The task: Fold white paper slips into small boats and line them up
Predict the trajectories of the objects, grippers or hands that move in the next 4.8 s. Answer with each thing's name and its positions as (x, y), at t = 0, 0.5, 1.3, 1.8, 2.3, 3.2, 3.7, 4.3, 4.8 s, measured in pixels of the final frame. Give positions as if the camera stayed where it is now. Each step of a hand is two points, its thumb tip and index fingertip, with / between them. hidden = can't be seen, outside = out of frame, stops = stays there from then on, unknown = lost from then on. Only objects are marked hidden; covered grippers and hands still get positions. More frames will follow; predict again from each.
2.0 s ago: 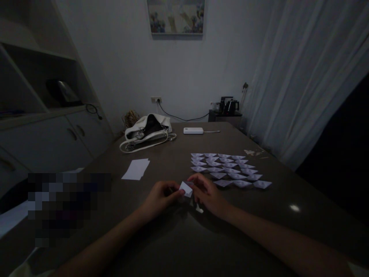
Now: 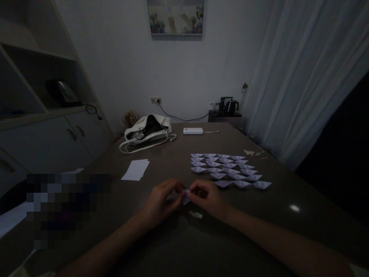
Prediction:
left hand: (183, 194)/(184, 195) (184, 197)/(186, 197) (187, 199)/(188, 201) (185, 193)/(186, 194) (185, 192)/(184, 194) (185, 191)/(184, 196) (186, 189)/(185, 195) (186, 191)/(183, 195) (188, 201)/(188, 194)
right hand: (187, 194)/(189, 196) (189, 193)/(189, 195) (192, 198)/(195, 199) (189, 193)/(191, 196) (189, 194)/(187, 195) (188, 194)/(186, 195) (188, 192)/(188, 195) (190, 188)/(192, 191) (190, 186)/(189, 187)

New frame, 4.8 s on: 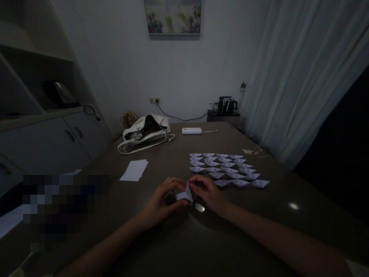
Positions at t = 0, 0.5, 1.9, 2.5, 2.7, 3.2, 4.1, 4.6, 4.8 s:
left hand: (187, 200)/(187, 194) (186, 198)/(187, 196) (184, 195)/(183, 196) (186, 192)/(185, 195) (184, 190)/(184, 191) (183, 190)/(182, 195) (186, 192)/(186, 185) (185, 191)/(185, 187) (185, 191)/(185, 188)
right hand: (188, 185)/(188, 187) (188, 189)/(186, 186) (184, 195)/(187, 197) (186, 195)/(190, 196) (184, 192)/(187, 194) (184, 194)/(185, 198) (186, 193)/(189, 194) (185, 191)/(186, 190) (184, 191)/(186, 196)

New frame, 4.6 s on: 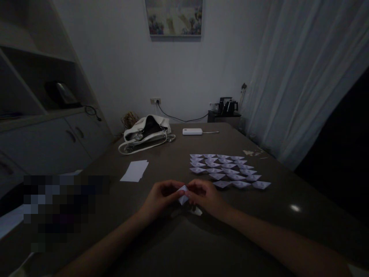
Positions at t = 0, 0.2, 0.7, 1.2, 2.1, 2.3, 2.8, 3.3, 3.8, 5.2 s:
small folded white paper: (183, 195) (184, 197) (184, 200) (183, 202) (184, 196) (183, 192) (186, 191) (186, 192) (185, 193) (185, 206)
left hand: (186, 192)/(185, 188) (185, 192)/(185, 189) (187, 194)/(186, 192) (185, 192)/(184, 195) (184, 190)/(180, 192) (183, 187)/(178, 191) (189, 198)/(183, 200) (188, 198)/(181, 200) (188, 197)/(180, 200) (188, 197)/(185, 205)
right hand: (185, 192)/(186, 191) (184, 192)/(186, 197) (184, 194)/(187, 200) (184, 197)/(188, 201) (183, 199)/(188, 204) (184, 194)/(187, 199) (185, 194)/(187, 195) (185, 192)/(189, 197) (189, 184)/(191, 194) (187, 194)/(187, 198)

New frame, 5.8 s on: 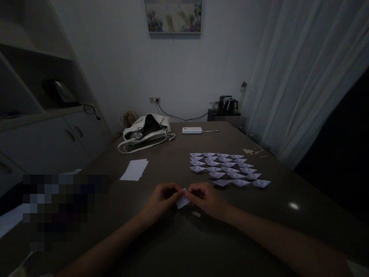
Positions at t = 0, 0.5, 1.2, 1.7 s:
small folded white paper: (183, 200) (184, 208) (181, 200) (182, 202)

